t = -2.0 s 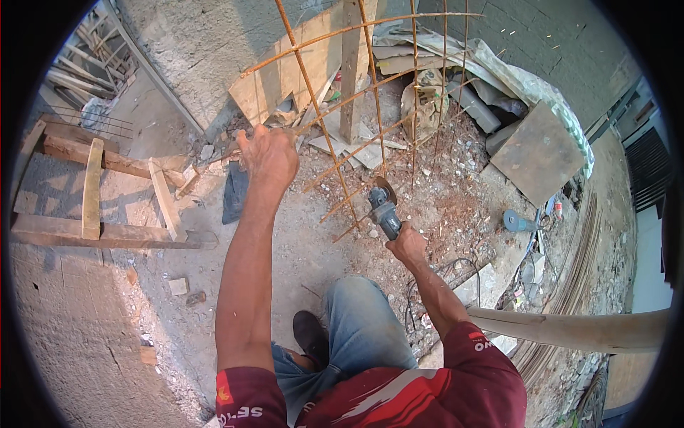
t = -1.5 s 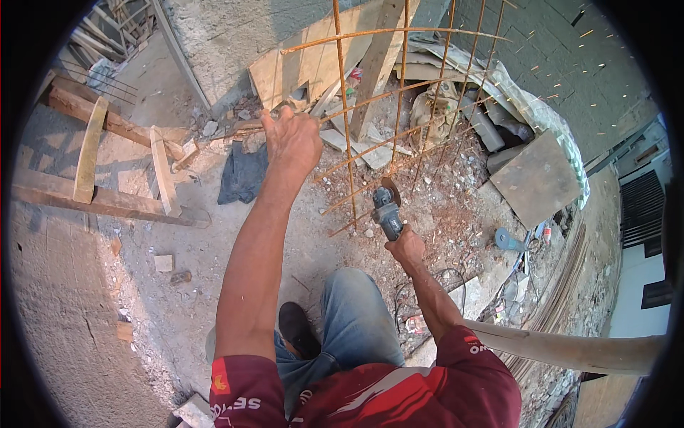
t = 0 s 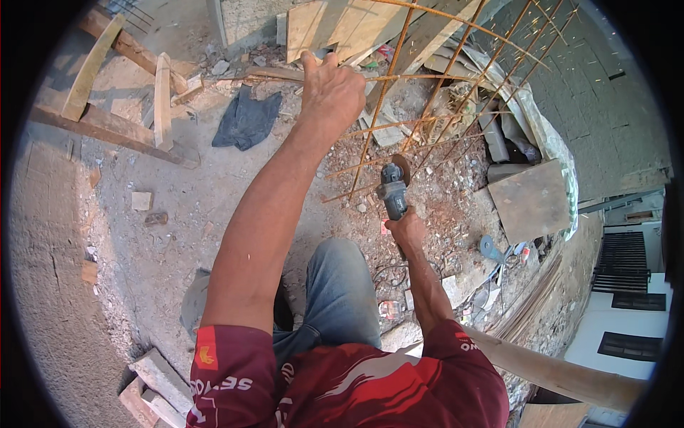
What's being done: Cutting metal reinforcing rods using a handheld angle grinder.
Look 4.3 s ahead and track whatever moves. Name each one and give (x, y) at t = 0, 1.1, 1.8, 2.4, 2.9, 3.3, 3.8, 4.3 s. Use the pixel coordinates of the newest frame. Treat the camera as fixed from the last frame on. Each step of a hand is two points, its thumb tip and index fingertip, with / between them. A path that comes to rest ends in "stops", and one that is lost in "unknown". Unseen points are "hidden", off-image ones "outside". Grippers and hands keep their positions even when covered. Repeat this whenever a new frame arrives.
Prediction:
dark grey angle grinder: (394, 195) hidden (395, 194) (394, 197) (385, 227) (375, 219) stops
rusty rebar mesh panel: (442, 78) (441, 77) (443, 78) (445, 80) (441, 88) stops
left hand: (354, 84)/(349, 91) (350, 85)/(350, 89) (349, 85)/(349, 90) (346, 84)/(351, 87) (341, 81)/(338, 86) (333, 81)/(332, 83) stops

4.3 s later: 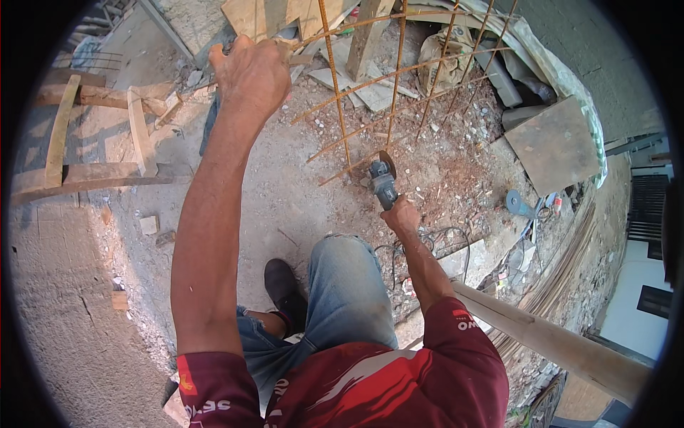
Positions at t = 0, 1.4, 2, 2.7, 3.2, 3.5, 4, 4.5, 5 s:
dark grey angle grinder: (384, 186) (388, 186) (389, 184) (388, 185) (389, 185) (389, 185) (389, 183) (393, 186) (428, 189)
left hand: (276, 62)/(275, 62) (282, 57)/(286, 62) (285, 53)/(284, 52) (286, 53)/(286, 53) (287, 55)/(290, 55) (287, 51)/(292, 50) (287, 54)/(288, 52) (287, 55)/(289, 60) (290, 83)/(277, 56)
right hand: (388, 213)/(401, 204) (389, 214)/(404, 202) (389, 213)/(405, 201) (391, 214)/(406, 201) (390, 213)/(405, 201) (391, 213)/(406, 201) (392, 212)/(406, 200) (393, 215)/(408, 204) (414, 211)/(422, 203)

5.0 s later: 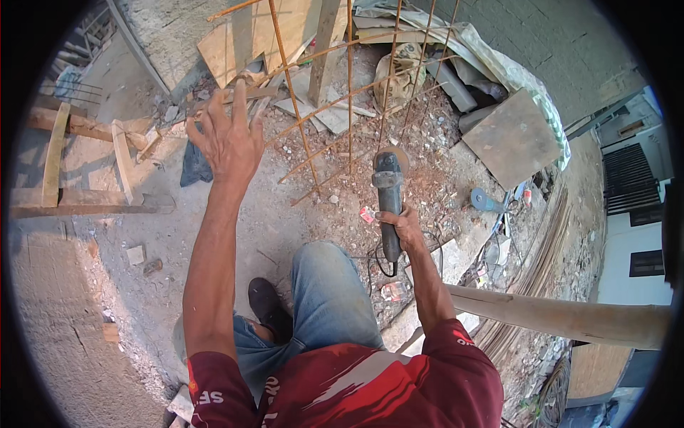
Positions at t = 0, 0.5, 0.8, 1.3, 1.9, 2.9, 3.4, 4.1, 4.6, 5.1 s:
dark grey angle grinder: (389, 195) (398, 197) (401, 201) (390, 205) (388, 206) (387, 207) (408, 201) (392, 215) (405, 220) (409, 239)
left hand: (255, 111)/(244, 89) (370, 248)/(363, 238) (383, 258)/(375, 250) (378, 249)/(372, 236) (373, 242)/(372, 230) (363, 240)/(364, 220) (310, 178)/(285, 145) (310, 233)/(295, 205) (321, 230)/(306, 201) (314, 227)/(296, 200)
right hand: (378, 217)/(386, 209) (392, 194)/(390, 198) (396, 194)/(393, 197) (391, 188)/(387, 192) (389, 190)/(385, 195) (385, 193)/(381, 197) (391, 213)/(396, 215) (374, 229)/(384, 225) (391, 236)/(400, 234) (395, 251)/(401, 250)

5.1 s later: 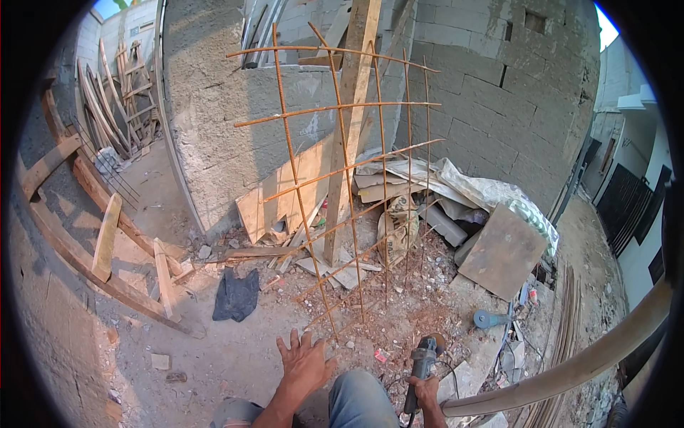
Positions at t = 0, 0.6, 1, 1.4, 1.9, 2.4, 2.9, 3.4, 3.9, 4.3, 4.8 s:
dark grey angle grinder: (421, 368) (412, 348) (427, 360) (448, 361) (469, 359) (477, 366) (476, 368) (484, 355) (484, 358) (482, 353) (488, 352)
left hand: (335, 362)/(320, 342) (333, 372)/(318, 353) (299, 372)/(286, 353) (309, 376)/(296, 354) (292, 377)/(278, 359) (279, 376)/(272, 360) (291, 371)/(284, 356) (270, 379)/(263, 365) (273, 386)/(266, 369) (289, 385)/(281, 368) (265, 246)/(266, 219)
right hand: (409, 380)/(416, 379) (406, 365)/(410, 359) (412, 373)/(418, 374) (435, 375)/(451, 378) (458, 373)/(471, 375) (465, 381)/(475, 382) (460, 377)/(471, 383) (474, 372)/(482, 371) (471, 371)/(481, 375) (466, 368)/(481, 371) (424, 313)/(432, 308)

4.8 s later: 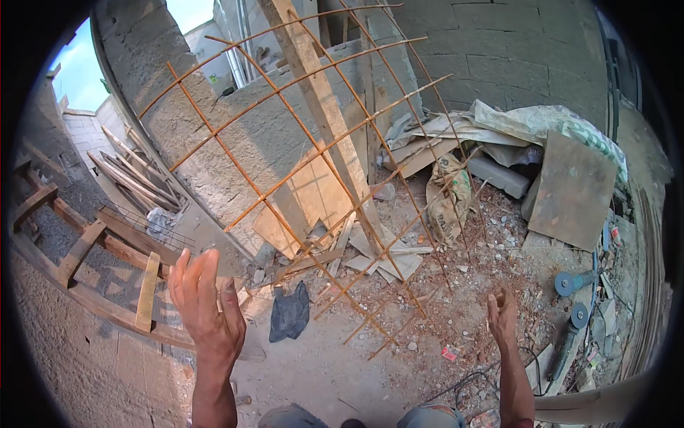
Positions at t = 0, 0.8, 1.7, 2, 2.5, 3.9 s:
rusty rebar mesh panel: (321, 152) (307, 135) (362, 152) (390, 144) (383, 120) (409, 140)
left hand: (226, 281)/(215, 255) (255, 162)/(248, 181) (282, 150)/(273, 174) (310, 137)/(295, 164) (306, 142)/(288, 180) (319, 142)/(304, 190)
right hand: (493, 298)/(502, 288) (452, 284)/(445, 311) (392, 56)/(390, 84) (423, 54)/(427, 87) outside/(467, 7) (434, 76)/(432, 68)

